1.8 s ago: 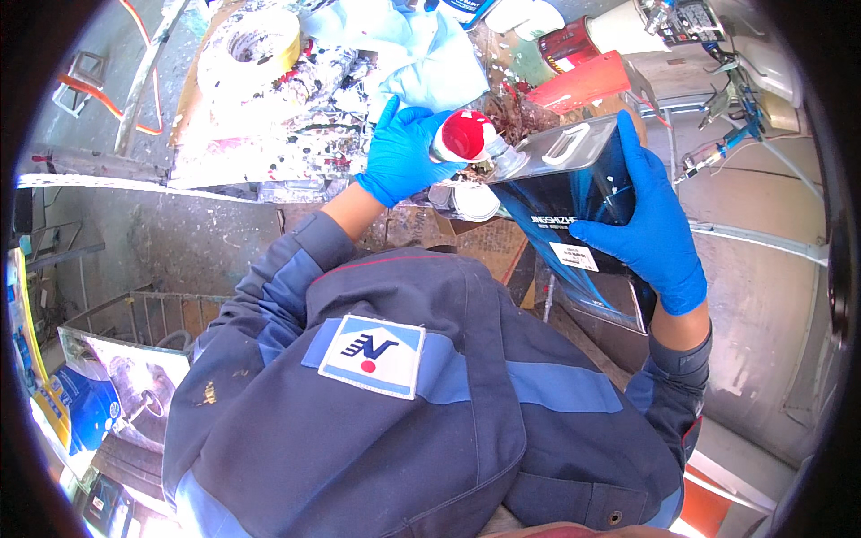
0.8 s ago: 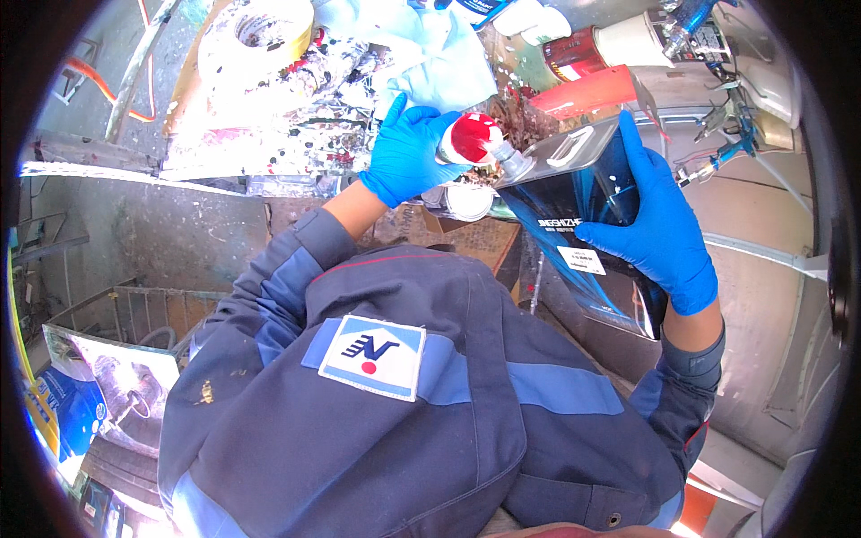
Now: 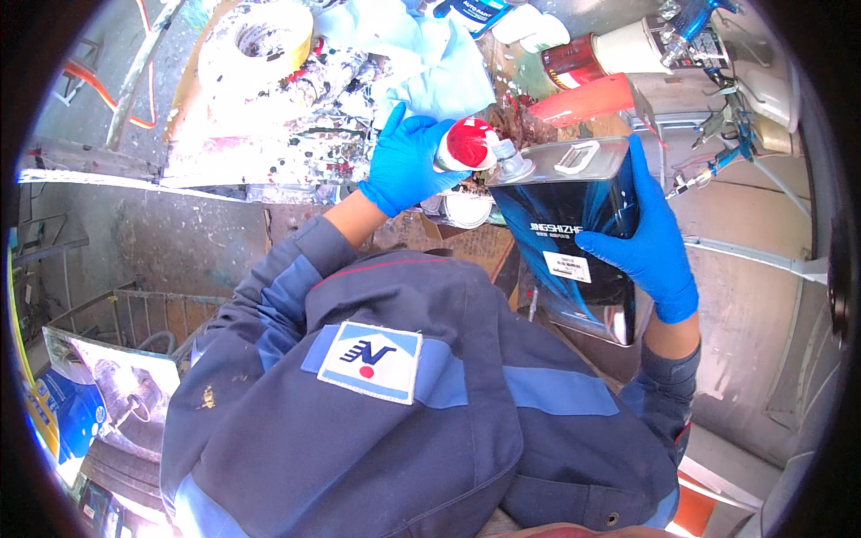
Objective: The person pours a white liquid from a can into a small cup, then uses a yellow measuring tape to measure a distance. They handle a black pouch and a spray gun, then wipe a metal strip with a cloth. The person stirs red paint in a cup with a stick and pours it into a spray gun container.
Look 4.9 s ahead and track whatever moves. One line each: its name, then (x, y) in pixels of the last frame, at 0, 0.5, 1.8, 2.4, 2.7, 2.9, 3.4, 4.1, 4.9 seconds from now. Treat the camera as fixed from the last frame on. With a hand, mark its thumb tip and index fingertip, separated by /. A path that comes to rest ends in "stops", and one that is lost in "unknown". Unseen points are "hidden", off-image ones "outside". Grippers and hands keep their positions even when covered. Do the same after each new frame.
black and blue rectangular metal can: (570, 234) (586, 240) (667, 228) (660, 196) (684, 208) stops
paper cup of red paint: (467, 145) (464, 138) (457, 111) stops
left hand: (467, 175)/(456, 130) (467, 163)/(451, 123) (446, 141)/(413, 86) (349, 149)/(377, 186) (368, 128)/(411, 171) (369, 130)/(441, 187) (348, 214)/(359, 168) (323, 237)/(385, 276) (328, 206)/(388, 250)
right hand: (585, 235)/(631, 138) (608, 277)/(659, 204) (687, 233)/(698, 256) (674, 202)/(692, 223) (702, 224)/(715, 248) (724, 222)/(743, 238) (728, 195)/(719, 184) (722, 175)/(705, 168) (726, 184)/(714, 174)

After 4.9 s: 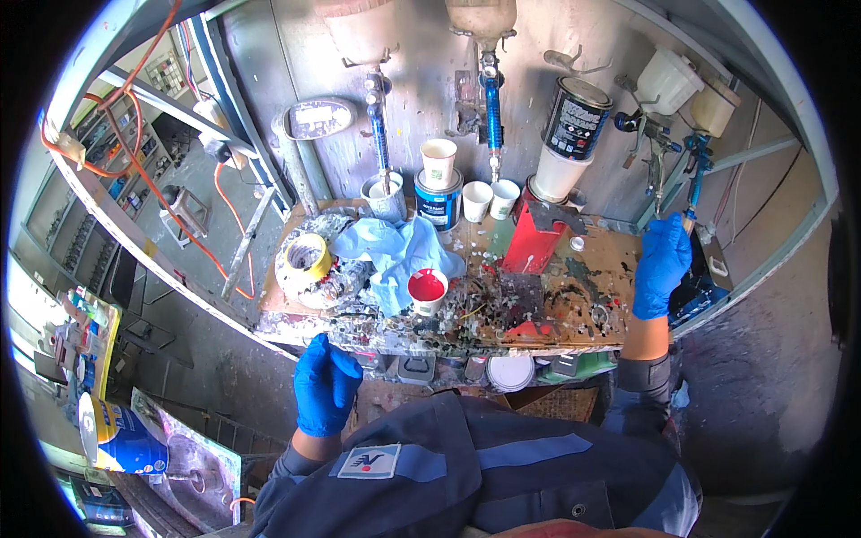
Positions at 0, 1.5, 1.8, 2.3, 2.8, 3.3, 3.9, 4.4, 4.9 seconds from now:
blue spray gun with white paint container: (375, 81) (339, 251) (340, 374) (338, 363) (282, 390) (157, 405) (151, 465) (150, 472) (142, 469)
round translucent spray gun lid: hidden (294, 117) (278, 328) (240, 333) (166, 415) (136, 520) (94, 503) (111, 515) (136, 530)
left hand: (313, 338)/(340, 362) (241, 343)/(182, 250) (286, 412)/(274, 249) (269, 345)/(220, 282) (130, 455)/(128, 416) outside/(119, 525) outside outside outside
right hand: (675, 218)/(659, 219) (407, 317)/(381, 299) (403, 404)/(369, 386) (380, 389)/(338, 355) (321, 398)/(303, 377) (196, 435)/(179, 427) (169, 464)/(170, 468) (167, 465)/(169, 464) (158, 466)/(162, 463)

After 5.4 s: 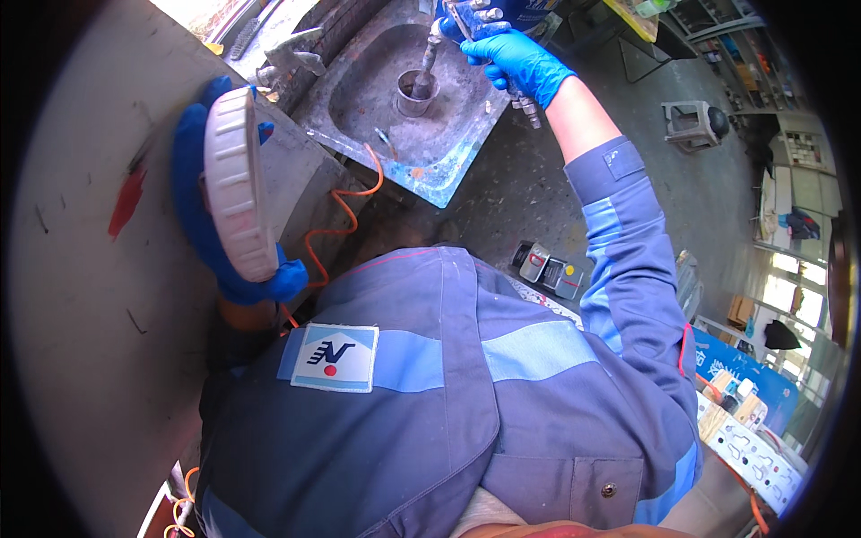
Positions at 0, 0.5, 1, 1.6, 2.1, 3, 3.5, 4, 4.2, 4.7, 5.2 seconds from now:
blue spray gun with white paint container: (474, 24) (438, 23) (453, 29) (542, 452) outside outside stops
round translucent spray gun lid: (242, 184) (220, 187) (188, 61) (417, 219) (523, 444) outside outside hidden hidden hidden hidden
left hand: (179, 242)/(177, 206) (194, 202)/(190, 176) (240, 111)/(229, 75) (418, 346)/(454, 230) (533, 474)/(553, 444) outside/(465, 531) outside (496, 490)/(463, 487) (525, 437)/(478, 442) unknown
right hand: (459, 46)/(467, 56) (425, 77)/(424, 79) (423, 84)/(412, 63) (479, 431)/(516, 408) outside outside outside outside outside (558, 459)/(564, 441) (633, 337)/(636, 316)

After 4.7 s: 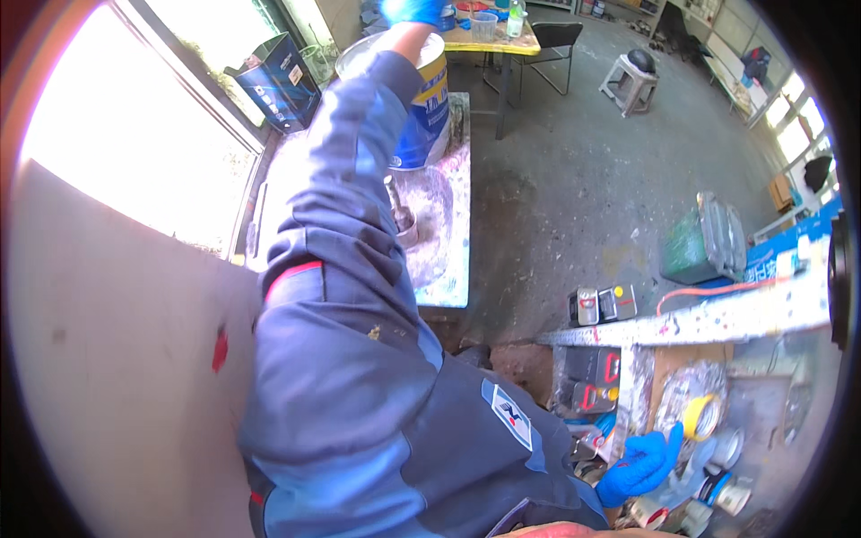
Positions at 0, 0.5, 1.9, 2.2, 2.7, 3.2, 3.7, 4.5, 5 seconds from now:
light blue wiping cloth: (679, 473) (679, 473) (679, 473) (673, 464) (711, 452) (667, 449) (540, 306) (484, 244) (539, 258)
flat metal stirring strip: hidden hidden hidden hidden hidden (439, 147) (547, 233) (512, 318) (507, 295)
left hand: outside (258, 55)/(245, 63) (350, 14)/(327, 36) (382, 21)/(377, 16) (402, 88)/(410, 75) (447, 197)/(462, 188) (527, 333)/(541, 331) (495, 356)/(507, 359) (470, 377)/(484, 384)
right hand: (656, 453)/(655, 434) (655, 304)/(649, 285) (676, 478)/(700, 472) (684, 472)/(693, 457) (724, 476)/(726, 477) (666, 503)/(687, 474) (554, 275)/(572, 251) (530, 214)/(510, 209) (552, 225)/(545, 219)

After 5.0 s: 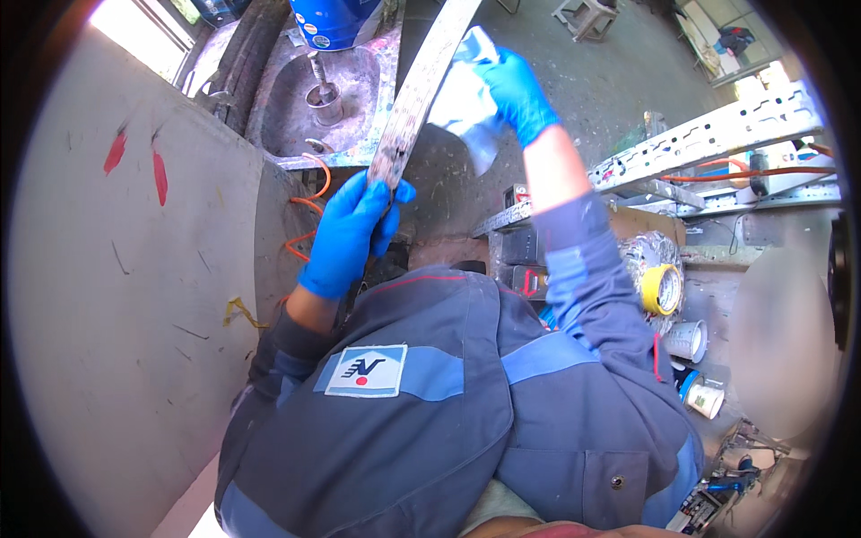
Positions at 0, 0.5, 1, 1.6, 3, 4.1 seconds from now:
light blue wiping cloth: (465, 97) (431, 103) (461, 53) (555, 18) (597, 272) (660, 374)
flat metal stirring strip: (424, 87) (465, 80) (442, 105) (442, 111) hidden (565, 268)
left hand: (384, 184)/(403, 199) (418, 176)/(432, 187) (390, 181)/(406, 194) (361, 200)/(377, 210) (479, 191)/(490, 190) (510, 191)/(515, 197)
right hand: (478, 62)/(472, 61) (429, 108)/(412, 98) (457, 58)/(438, 49) (537, 12)/(526, 4) (601, 291)/(627, 258) (678, 375)/(692, 380)

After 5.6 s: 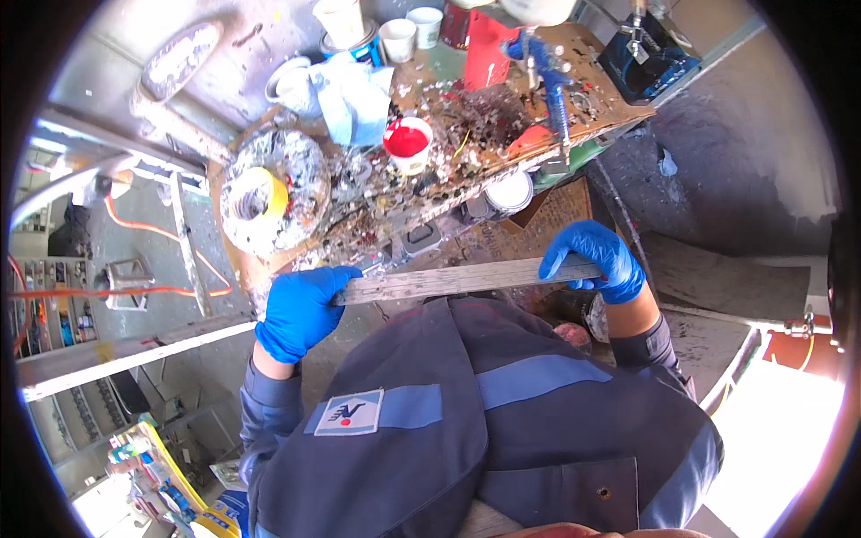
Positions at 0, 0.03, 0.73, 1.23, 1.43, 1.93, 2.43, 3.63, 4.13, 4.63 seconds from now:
paper cup of red paint: (408, 144) (408, 144) (408, 144) (405, 145) (407, 145) (412, 147) (427, 153) stops
flat metal stirring strip: (464, 278) (462, 280) (645, 197) (476, 50) (412, 59) (395, 65) (416, 53) (412, 59) (417, 51) (410, 54)
left hand: (341, 291)/(354, 276) (343, 293)/(355, 279) (426, 189)/(358, 144) (432, 153)/(398, 140) (431, 154)/(397, 143) (436, 158)/(400, 140) (449, 168)/(408, 141) (459, 173)/(418, 146) stops
right hand: (577, 239)/(546, 261) (571, 240)/(542, 259) (631, 177)/(607, 170) (440, 106)/(421, 98) (414, 109)/(405, 105) (407, 104)/(399, 100) (424, 102)/(414, 96) (437, 115)/(432, 111) (428, 104)/(418, 102) (425, 100)/(417, 102)

